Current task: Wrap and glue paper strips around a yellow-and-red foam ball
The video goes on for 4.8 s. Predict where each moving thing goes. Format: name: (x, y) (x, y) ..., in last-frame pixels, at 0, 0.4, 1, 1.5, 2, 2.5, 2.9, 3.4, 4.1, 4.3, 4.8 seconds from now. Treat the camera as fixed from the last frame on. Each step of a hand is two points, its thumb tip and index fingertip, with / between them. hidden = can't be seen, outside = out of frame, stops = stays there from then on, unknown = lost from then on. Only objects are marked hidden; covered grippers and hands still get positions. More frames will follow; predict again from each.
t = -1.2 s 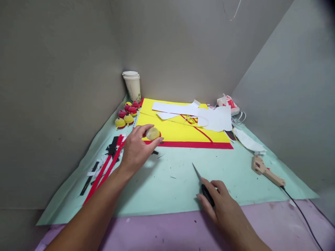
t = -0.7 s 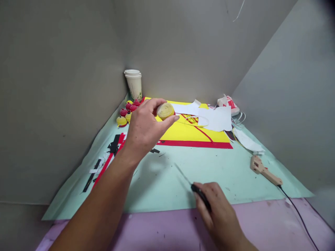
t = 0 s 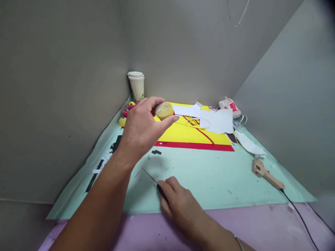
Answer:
black-handled scissors: (159, 185) (162, 194) (177, 178) (138, 180) (138, 196) (198, 165) (193, 169) (190, 169) (166, 178) (168, 174) (144, 187)
right hand: (170, 190)/(164, 181) (178, 215)/(164, 197) (179, 200)/(170, 184) (151, 194)/(140, 186) (149, 216)/(138, 204) (203, 174)/(197, 164) (199, 179)/(192, 169) (198, 174)/(191, 165) (178, 189)/(169, 178) (173, 193)/(164, 179) (158, 199)/(148, 189)

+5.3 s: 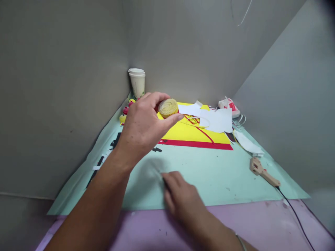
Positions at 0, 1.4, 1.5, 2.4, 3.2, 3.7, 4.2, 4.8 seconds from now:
black-handled scissors: (163, 177) (194, 170) (192, 166) (180, 197) (193, 194) (180, 135) (176, 131) (173, 127)
yellow coiled paper dome: (169, 108) (169, 107) (168, 108) (169, 109) (165, 108) (162, 106) (179, 129) (184, 161)
left hand: (179, 116)/(172, 103) (179, 115)/(172, 103) (179, 115)/(172, 104) (179, 116)/(173, 104) (175, 114)/(168, 102) (174, 113)/(166, 100) (185, 134)/(181, 125) (186, 166)/(186, 152)
right hand: (169, 192)/(160, 179) (195, 181)/(190, 171) (194, 177)/(189, 168) (191, 207)/(181, 192) (195, 208)/(188, 192) (183, 141)/(178, 134) (191, 133)/(185, 132) (187, 166)/(185, 153)

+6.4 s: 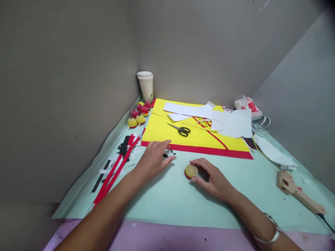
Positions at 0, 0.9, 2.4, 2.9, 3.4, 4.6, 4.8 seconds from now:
yellow coiled paper dome: (192, 171) (192, 170) (196, 161) stops
left hand: (174, 158)/(172, 143) (174, 146)/(176, 141) (195, 165)/(195, 163) (195, 166)/(195, 164) (194, 167)/(195, 165) (191, 165)/(197, 157) (192, 166)/(197, 158)
right hand: (193, 178)/(190, 164) (193, 179)/(190, 163) (201, 166)/(198, 161) stops

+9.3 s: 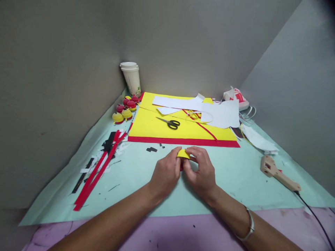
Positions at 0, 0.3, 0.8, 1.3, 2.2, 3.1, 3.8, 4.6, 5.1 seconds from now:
left hand: (178, 157)/(183, 148) (178, 158)/(183, 150) (179, 157)/(182, 148) (179, 158)/(184, 149) (181, 149)/(186, 152) (177, 145)/(178, 146) (181, 150)/(177, 158) stops
right hand: (188, 160)/(186, 152) (190, 159)/(186, 154) (190, 159)/(188, 152) (190, 160)/(187, 155) (184, 162)/(184, 142) (185, 157)/(185, 143) (183, 159)/(183, 146) (184, 157)/(185, 141) (184, 158)/(183, 146)

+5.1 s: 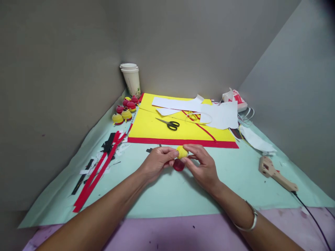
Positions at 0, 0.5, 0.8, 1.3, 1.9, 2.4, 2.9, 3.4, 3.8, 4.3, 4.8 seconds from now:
left hand: (181, 152)/(177, 159) (182, 153)/(181, 158) (182, 153)/(178, 161) (183, 156)/(185, 158) (182, 154)/(182, 157) (182, 155)/(180, 158) (182, 153)/(181, 158) (182, 153)/(182, 160) (182, 153)/(182, 156) (183, 154)/(182, 159) (183, 154)/(182, 156)

